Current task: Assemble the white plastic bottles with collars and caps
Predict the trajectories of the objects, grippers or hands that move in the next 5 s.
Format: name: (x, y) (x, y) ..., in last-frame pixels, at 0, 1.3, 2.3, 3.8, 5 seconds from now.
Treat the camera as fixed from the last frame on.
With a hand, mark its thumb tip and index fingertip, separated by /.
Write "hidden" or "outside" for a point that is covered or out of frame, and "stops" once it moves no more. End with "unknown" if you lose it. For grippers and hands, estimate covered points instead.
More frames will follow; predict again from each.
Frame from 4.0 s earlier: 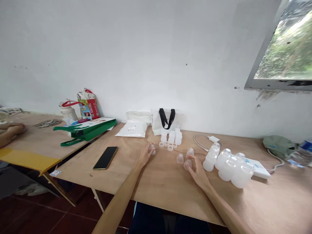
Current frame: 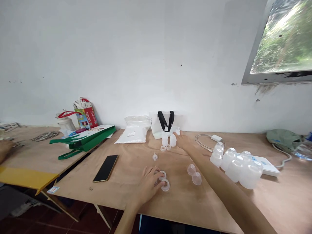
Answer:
white plastic bottle: (173, 140) hidden (177, 174) stops
white plastic bottle: (165, 140) hidden (173, 163) stops
clear dome cap: (196, 178) (196, 178) (193, 180) (188, 176) (188, 176)
clear dome cap: (191, 170) (191, 170) (189, 171) (186, 166) (186, 166)
left hand: (164, 183)/(166, 180) (164, 175)/(167, 175) (165, 185)/(157, 157) (151, 170)/(153, 166) (158, 191)/(156, 186)

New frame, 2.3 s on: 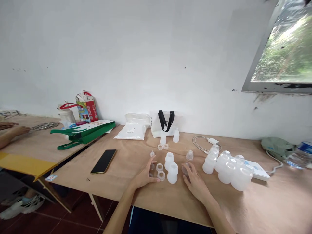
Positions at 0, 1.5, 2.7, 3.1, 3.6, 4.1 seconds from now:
clear silicone nipple: (151, 175) (149, 177) (150, 180) (154, 172) (157, 178) hidden
left hand: (160, 181)/(155, 155) (148, 167)/(150, 163) (154, 187)/(151, 182) (158, 176)/(158, 175) (159, 184)/(162, 180) (164, 186)/(161, 177)
right hand: (186, 176)/(182, 165) (189, 179)/(184, 170) (168, 185)/(162, 177) (166, 189)/(157, 177) (165, 188)/(159, 182) (164, 188)/(158, 182)

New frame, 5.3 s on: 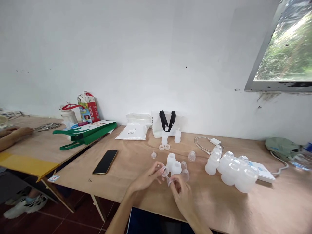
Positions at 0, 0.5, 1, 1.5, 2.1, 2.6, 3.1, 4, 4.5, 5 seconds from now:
white collar ring: (165, 172) (168, 185) (169, 186) (168, 185) (169, 181) (171, 182) (171, 178) (171, 182) (169, 182) (169, 184)
left hand: (165, 170)/(167, 170) (172, 188)/(174, 184) (172, 193)/(176, 193) (169, 190)/(171, 188) (167, 183)/(170, 182) (170, 185)/(171, 184) (168, 178)/(167, 182) (168, 185)/(166, 189) unknown
right hand: (171, 181)/(169, 184) (168, 183)/(169, 181) (170, 187)/(168, 184) (167, 184)/(166, 180) (170, 180)/(168, 177) (172, 183)/(169, 179) (170, 180)/(168, 177) (170, 181)/(170, 185) (169, 179)/(166, 179) (169, 180)/(164, 182)

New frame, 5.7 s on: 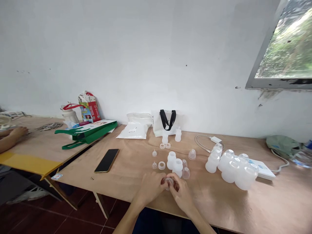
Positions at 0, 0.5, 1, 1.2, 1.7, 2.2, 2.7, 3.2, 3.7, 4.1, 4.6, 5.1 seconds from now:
white plastic bottle: (177, 167) (177, 167) (177, 167) (177, 167) (177, 167) (178, 168) (176, 172) (155, 167) (161, 179) (166, 172) (167, 181) (163, 180)
white collar ring: (169, 183) (168, 181) (166, 174) (168, 179) (166, 185) (165, 186) (165, 187) (164, 188) (183, 173) (177, 171) (175, 175) (172, 180)
clear silicone nipple: (169, 183) (168, 182) (166, 176) (168, 181) (165, 186) (165, 188) (164, 189) (164, 191) (183, 175) (178, 172) (177, 176) (176, 180)
left hand: (167, 182)/(163, 187) (166, 182)/(163, 186) (166, 174)/(162, 181) (170, 180)/(166, 184) (169, 167)/(172, 168) (180, 180)/(181, 166) (174, 174)/(175, 171) (159, 167)/(160, 169) (165, 186)/(166, 165) (172, 179)/(174, 165) (174, 193)/(176, 169) (169, 194)/(169, 161)

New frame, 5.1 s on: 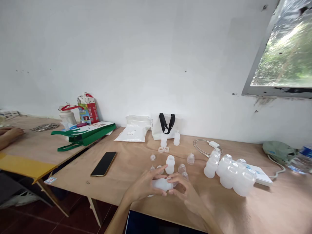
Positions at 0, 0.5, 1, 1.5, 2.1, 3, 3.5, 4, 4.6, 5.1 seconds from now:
white plastic bottle: (161, 185) (163, 187) (170, 177) (166, 179) (168, 175) (170, 178) (170, 188) (169, 179) (165, 170) (168, 175)
white collar ring: (171, 185) (175, 188) (183, 176) (180, 181) (182, 178) (183, 176) (172, 179) (170, 170) (169, 163) (178, 174)
clear silicone nipple: (175, 185) (178, 187) (188, 176) (184, 182) (188, 179) (188, 176) (172, 176) (170, 166) (170, 160) (183, 173)
clear dome cap: (184, 176) (184, 176) (184, 176) (184, 176) (184, 176) (184, 176) (184, 176) (185, 178) (189, 166) (186, 173)
left hand: (167, 200)/(167, 165) (171, 200)/(168, 164) (173, 176)/(169, 172) (167, 168)/(163, 175) (170, 173)/(166, 171) (171, 181)/(167, 175) (175, 200)/(174, 180) (174, 191)/(172, 176) (169, 176)/(167, 170) (172, 181)/(170, 170)
right hand: (168, 190)/(167, 185) (174, 193)/(171, 185) (181, 180)/(181, 168) (177, 186)/(175, 177) (182, 182)/(179, 172) (181, 183)/(178, 170) (174, 185)/(171, 174) (185, 172)/(181, 172) (194, 168)/(192, 164) (188, 176)/(186, 170)

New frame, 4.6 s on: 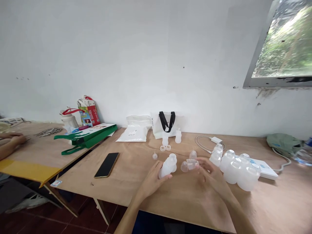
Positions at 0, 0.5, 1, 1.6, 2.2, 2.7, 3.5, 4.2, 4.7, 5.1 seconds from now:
white plastic bottle: (167, 168) (170, 173) (171, 176) (177, 183) (223, 171) (223, 172) (222, 168) stops
white collar ring: (171, 161) (181, 172) (183, 174) (188, 182) (230, 167) (226, 166) (225, 162) stops
clear silicone nipple: (172, 158) (185, 171) (188, 174) (192, 182) hidden hidden hidden hidden hidden hidden
clear dome cap: (191, 164) (187, 171) (189, 174) (193, 182) (233, 164) (227, 162) (227, 158) stops
left hand: (172, 175)/(169, 169) (174, 180)/(173, 168) (178, 185)/(173, 170) (184, 192)/(181, 176) (179, 191)/(180, 188) (178, 187)/(179, 187) (179, 187)/(179, 186) (178, 186)/(177, 184) stops
right hand: (196, 165)/(194, 161) (190, 173)/(188, 168) (191, 179)/(190, 173) (184, 180)/(181, 178) (219, 165)/(228, 162) (223, 166)/(221, 157) (223, 161)/(222, 153) (181, 183)/(177, 183) stops

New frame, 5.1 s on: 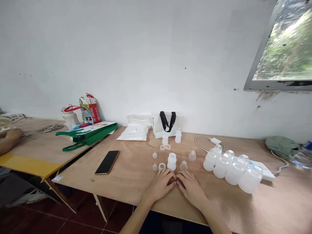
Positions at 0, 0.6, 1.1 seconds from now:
left hand: (176, 183)/(176, 182) (161, 169)/(162, 166) (156, 172)/(158, 164)

